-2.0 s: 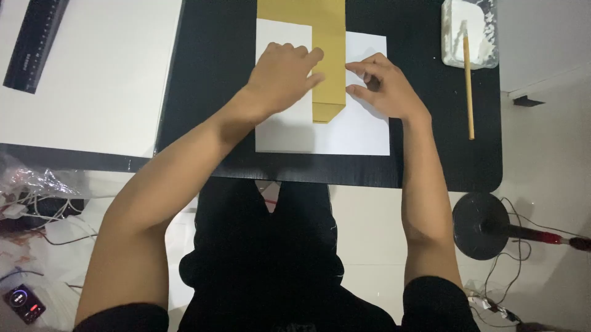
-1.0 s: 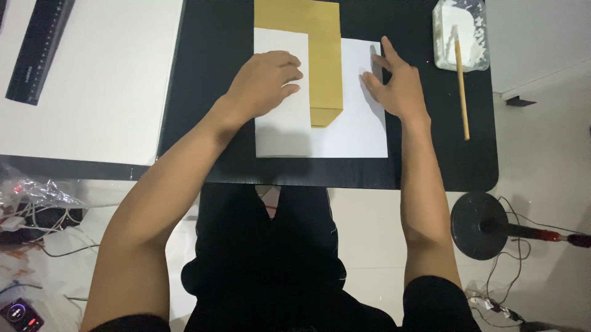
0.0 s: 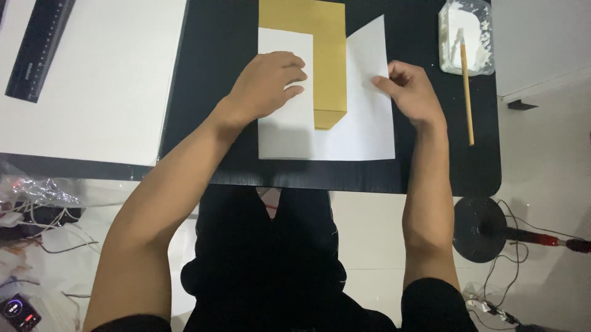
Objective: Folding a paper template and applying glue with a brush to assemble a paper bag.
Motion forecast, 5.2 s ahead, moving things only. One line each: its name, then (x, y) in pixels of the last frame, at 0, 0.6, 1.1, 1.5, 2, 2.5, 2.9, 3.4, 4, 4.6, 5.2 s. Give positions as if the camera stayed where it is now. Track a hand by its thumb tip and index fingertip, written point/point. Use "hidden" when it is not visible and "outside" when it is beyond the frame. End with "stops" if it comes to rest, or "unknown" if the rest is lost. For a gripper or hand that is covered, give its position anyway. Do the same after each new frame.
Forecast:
white paper sheet: (308, 103) (305, 97) stops
left hand: (299, 86)/(300, 76) (299, 87)/(302, 67) (300, 86)/(308, 69) (299, 86)/(307, 68) (298, 85)/(305, 60) (263, 85)/(266, 57) (267, 83)/(270, 54) (269, 78)/(269, 50) (269, 78)/(271, 48) (272, 79)/(273, 52) (271, 83)/(274, 56)
right hand: (375, 81)/(378, 84) (322, 99)/(321, 90) (330, 83)/(329, 56) (319, 70)/(312, 43) (346, 65)/(351, 29) (346, 82)/(348, 49) (333, 83)/(338, 49) (318, 78)/(326, 43) (315, 80)/(317, 49) stops

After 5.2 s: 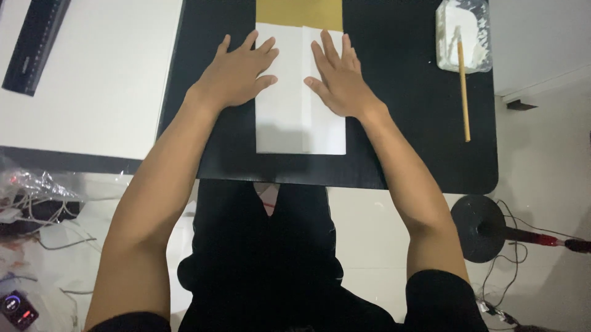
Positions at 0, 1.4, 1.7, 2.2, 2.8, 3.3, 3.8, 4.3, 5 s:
left hand: (270, 78)/(272, 51) (246, 163)/(250, 149) (258, 119)/(264, 106) (276, 70)/(283, 61) (284, 76)/(288, 58) (283, 75)/(287, 58) (286, 79)/(291, 61) (286, 82)/(291, 61) (286, 84)/(292, 61)
right hand: (311, 80)/(316, 46) (313, 76)/(311, 44) (311, 76)/(310, 44) (312, 81)/(309, 49) (329, 67)/(337, 32) (355, 44)/(356, 30) (355, 69)/(357, 72) (350, 69)/(355, 73) (313, 85)/(318, 85)

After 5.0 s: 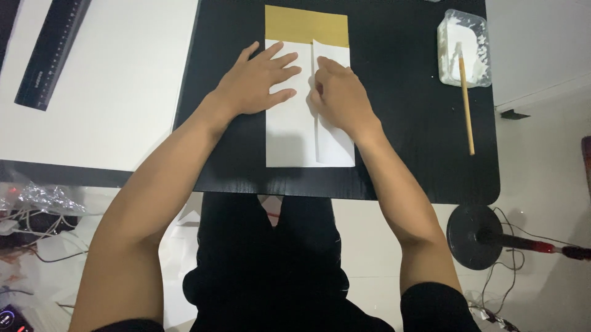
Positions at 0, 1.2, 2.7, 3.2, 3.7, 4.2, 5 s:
yellow-brown envelope template: (307, 27) (307, 27) (298, 21) (297, 28) (289, 29) (312, 48) (291, 33)
left hand: (291, 93)/(297, 70) (291, 90)/(296, 67) (284, 85)/(304, 79) (279, 84)/(301, 78) (280, 87)/(298, 82) (285, 93)/(297, 61) (288, 102)/(293, 79)
right hand: (317, 93)/(323, 93) (306, 96)/(311, 94) (317, 153)/(347, 119) (333, 182)/(350, 159) (329, 179)/(337, 156) (372, 160)/(403, 141) (378, 76)/(380, 79)

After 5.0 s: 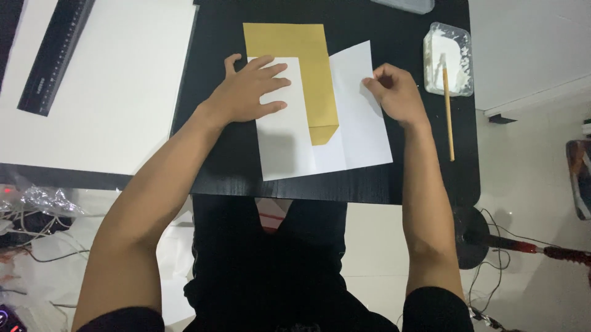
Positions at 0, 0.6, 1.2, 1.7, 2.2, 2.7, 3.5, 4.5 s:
white paper sheet: (303, 115) (296, 115) (294, 113) (293, 113) stops
right hand: (368, 83)/(370, 85) (318, 89)/(323, 83) (302, 95)/(302, 87) (299, 89)/(298, 83) (303, 90)/(321, 60) (305, 102)/(319, 79) (302, 119)/(330, 97) (323, 182)/(347, 152)

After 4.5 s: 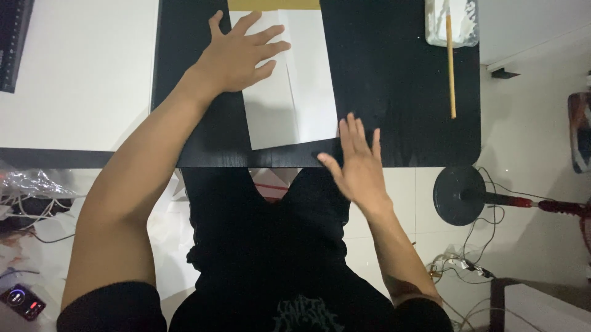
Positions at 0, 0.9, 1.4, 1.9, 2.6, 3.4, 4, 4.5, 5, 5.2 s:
white paper sheet: (285, 77) (285, 76) (294, 81) (288, 86) (289, 98) (284, 95) (281, 92) (275, 95) stops
yellow-brown envelope template: (274, 5) (274, 5) (274, 5) (263, 0) (234, 14) (219, 11) (219, 10) (216, 18) stops
wooden glue brush: (451, 61) (451, 61) (451, 61) (451, 61) (451, 61) outside outside outside (511, 33) (481, 49)
left hand: (269, 63)/(282, 45) (269, 61)/(284, 35) (272, 58)/(283, 29) (316, 48)/(317, 46) (301, 66)/(298, 46) (296, 64)/(295, 42) (295, 64)/(295, 42) (296, 65)/(295, 44) (294, 67)/(292, 49) (292, 66)/(293, 50)
right hand: (320, 156)/(345, 122) (300, 143)/(313, 103) (349, 127)/(358, 114) (400, 114)/(423, 103) (432, 84)/(467, 76) (498, 3)/(501, 1) outside outside/(567, 5) (513, 29)/(506, 30) (487, 49)/(482, 46)

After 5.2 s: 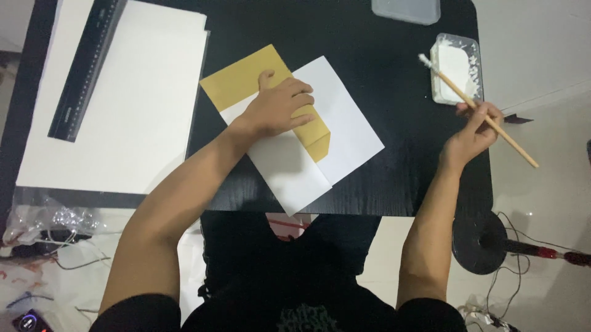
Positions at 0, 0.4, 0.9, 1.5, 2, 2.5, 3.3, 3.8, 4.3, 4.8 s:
wooden glue brush: (477, 111) (459, 110) (445, 106) (408, 91) (404, 90) (395, 89) (381, 89) (381, 96) (387, 105) (391, 111)
right hand: (484, 107)/(479, 104) (464, 107)/(459, 103) (449, 102)/(448, 99) (408, 86)/(404, 82) (402, 85)/(399, 80) (390, 85)/(392, 81) (374, 85)/(373, 82) (374, 90)/(374, 88) (380, 100)/(381, 98) (384, 107)/(383, 102)

